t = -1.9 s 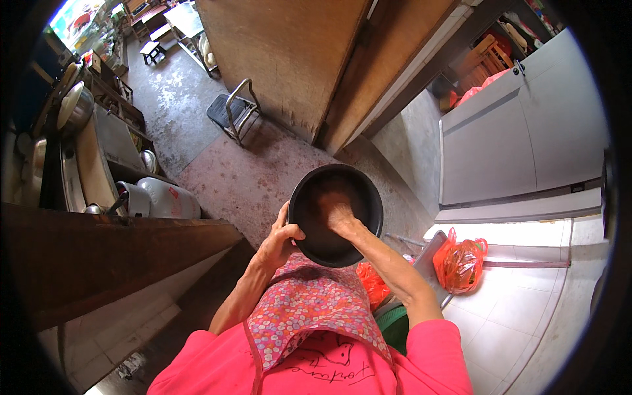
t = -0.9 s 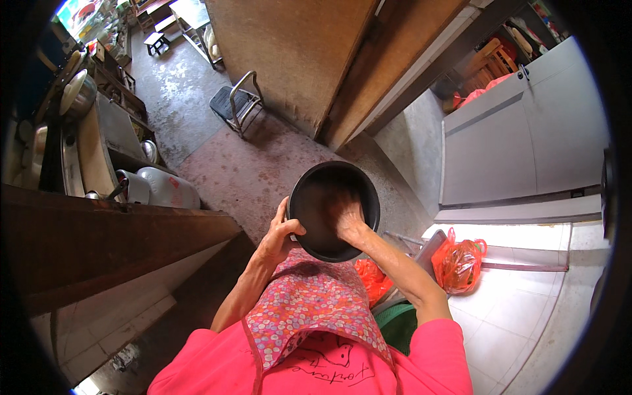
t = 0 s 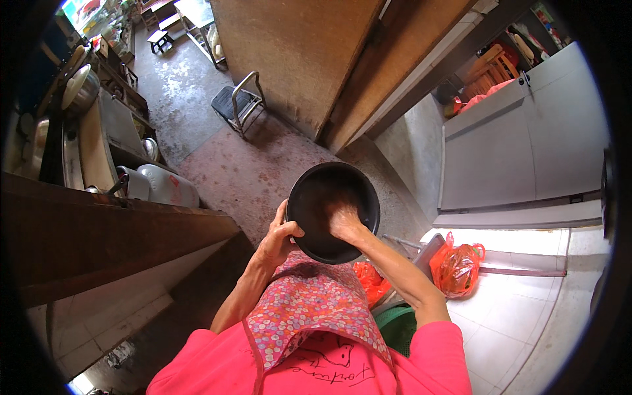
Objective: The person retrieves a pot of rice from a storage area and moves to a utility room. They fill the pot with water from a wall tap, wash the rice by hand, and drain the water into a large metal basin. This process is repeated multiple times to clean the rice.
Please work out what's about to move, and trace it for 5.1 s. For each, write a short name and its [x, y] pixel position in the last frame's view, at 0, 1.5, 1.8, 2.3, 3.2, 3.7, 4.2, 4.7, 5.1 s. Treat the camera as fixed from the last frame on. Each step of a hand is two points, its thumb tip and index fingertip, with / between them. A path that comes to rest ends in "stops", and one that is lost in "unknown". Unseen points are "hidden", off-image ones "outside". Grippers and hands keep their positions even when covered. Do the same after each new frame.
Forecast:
black rice pot: [333, 212] [314, 212] [300, 202] [271, 179] [267, 91] [255, 70] [253, 67] stops
left hand: [298, 231]/[296, 198] [279, 233]/[282, 205] [263, 225]/[267, 196] [235, 201]/[241, 173] [240, 107]/[240, 97] [226, 79]/[231, 72] [223, 75]/[233, 71] [224, 76]/[234, 72] [223, 73]/[231, 68]
right hand: [323, 217]/[321, 206] [315, 234]/[312, 227] [285, 217]/[280, 209] [260, 194]/[253, 186] [248, 124]/[243, 122] [236, 101]/[233, 101] [249, 109]/[250, 110] [260, 106]/[261, 105] [231, 98]/[229, 98]

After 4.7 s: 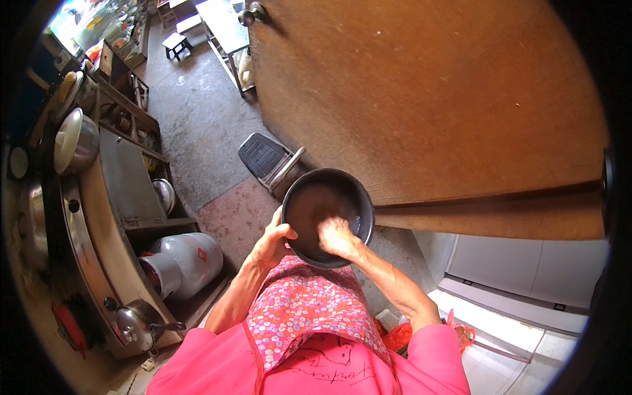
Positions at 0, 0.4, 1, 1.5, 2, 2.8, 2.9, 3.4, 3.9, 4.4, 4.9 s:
black rice pot: [328, 217] [325, 212] [334, 219] [334, 225] [325, 225] [332, 220] [332, 215] [327, 221] [330, 227] [328, 226] [379, 270]
left hand: [292, 232]/[297, 205] [290, 227]/[293, 197] [299, 233]/[295, 201] [301, 235]/[303, 208] [291, 231]/[295, 201] [298, 218]/[286, 193] [301, 229]/[283, 196] [291, 231]/[291, 191] [292, 233]/[300, 195] [289, 230]/[299, 194] [356, 249]/[368, 246]
right hand: [321, 240]/[320, 231] [292, 238]/[286, 228] [311, 199]/[315, 199] [303, 225]/[300, 213] [339, 264]/[350, 260] [331, 268]/[334, 266] [325, 262]/[326, 261] [332, 269]/[341, 261] [317, 229]/[321, 227] [363, 205]/[365, 213] [346, 285]/[344, 290]

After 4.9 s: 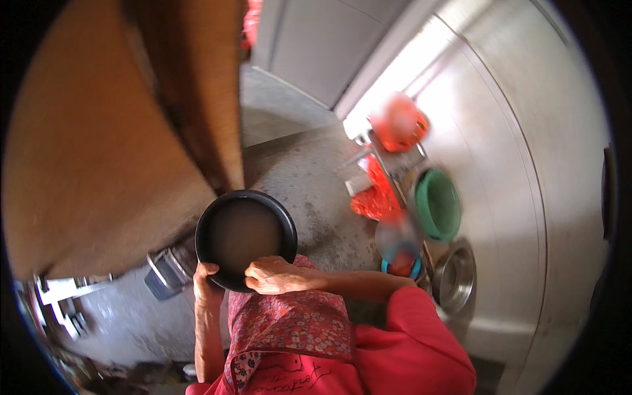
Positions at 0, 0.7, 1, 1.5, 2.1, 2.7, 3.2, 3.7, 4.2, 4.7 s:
black rice pot: [246, 240] [375, 239] [408, 261] [443, 288] [466, 283] [470, 280] [464, 275] stops
left hand: [211, 268]/[219, 246] [354, 219]/[362, 215] [398, 239]/[402, 238] [440, 270]/[440, 270] [467, 267]/[463, 270] [473, 271]/[465, 257] [480, 274]/[473, 254] [482, 276]/[476, 254] stops
right hand: [250, 280]/[259, 280] [341, 232]/[347, 219] [396, 249]/[397, 244] [425, 272]/[422, 269] [449, 269]/[446, 266] [464, 292]/[459, 293] [465, 280]/[459, 276] stops

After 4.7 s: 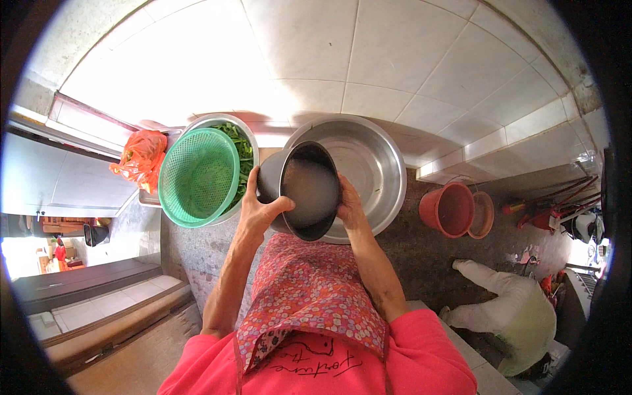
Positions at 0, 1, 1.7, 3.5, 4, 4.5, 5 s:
black rice pot: [301, 191] [298, 186] [301, 182] [307, 184] [275, 220] [217, 258] [206, 225]
large metal basin: [350, 173] [350, 173] [350, 173] [350, 173] [350, 173] [343, 183] [345, 206]
left hand: [289, 203]/[259, 166] [291, 197]/[258, 153] [297, 198]/[262, 145] [309, 215]/[279, 154] [244, 248]/[254, 228] [197, 285]/[208, 265] [174, 251]/[187, 235]
right hand: [338, 171]/[328, 170] [336, 173]/[325, 171] [335, 173]/[323, 169] [341, 178]/[325, 174] [339, 188]/[344, 184] [376, 224]/[379, 223] [352, 257]/[354, 252]

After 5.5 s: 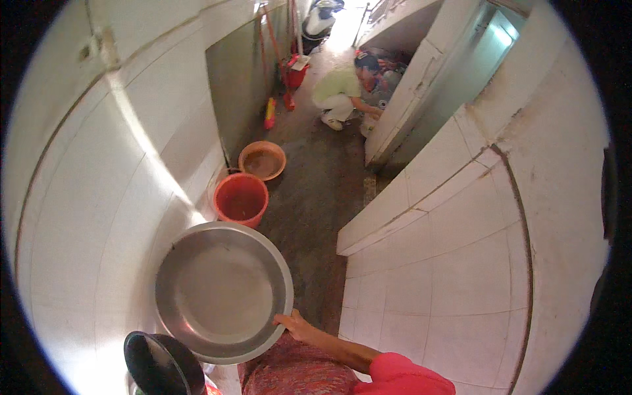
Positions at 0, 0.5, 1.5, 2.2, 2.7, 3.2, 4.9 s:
black rice pot: [163, 366] [188, 210] [296, 88] [295, 99] [249, 194] [257, 341] [211, 197]
large metal basin: [224, 292] [284, 180] [420, 132] [361, 153] [286, 155] [188, 296] [169, 230]
left hand: outside/[167, 384] [165, 232]/[173, 222] [288, 83]/[283, 90] [295, 98]/[283, 106] [257, 229]/[251, 223] [299, 352]/[277, 357] [210, 218]/[199, 219]
right hand: [274, 329]/[273, 313] [295, 242]/[296, 243] [414, 171]/[409, 174] [365, 201]/[361, 203] [344, 178]/[345, 180] [241, 262]/[242, 264] [301, 202]/[302, 207]

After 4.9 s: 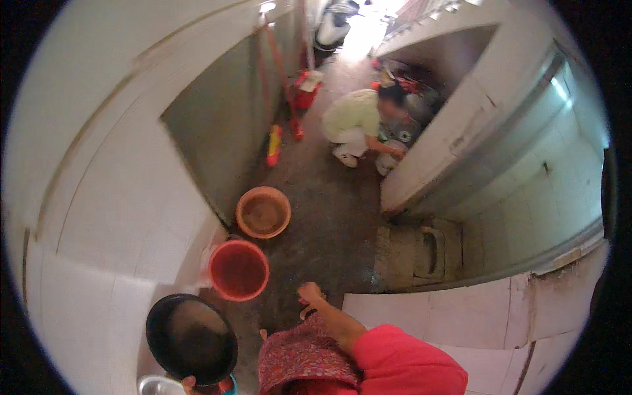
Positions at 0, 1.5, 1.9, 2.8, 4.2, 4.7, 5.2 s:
black rice pot: [192, 340] [456, 236] [502, 201] [529, 189] stops
left hand: [195, 376]/[184, 360] [476, 200]/[471, 204] [499, 192]/[496, 194] [526, 186]/[522, 188] [531, 181]/[527, 184] stops
right hand: [299, 288]/[299, 292] [430, 273]/[427, 275] [520, 227]/[518, 229] [545, 166]/[545, 166] stops

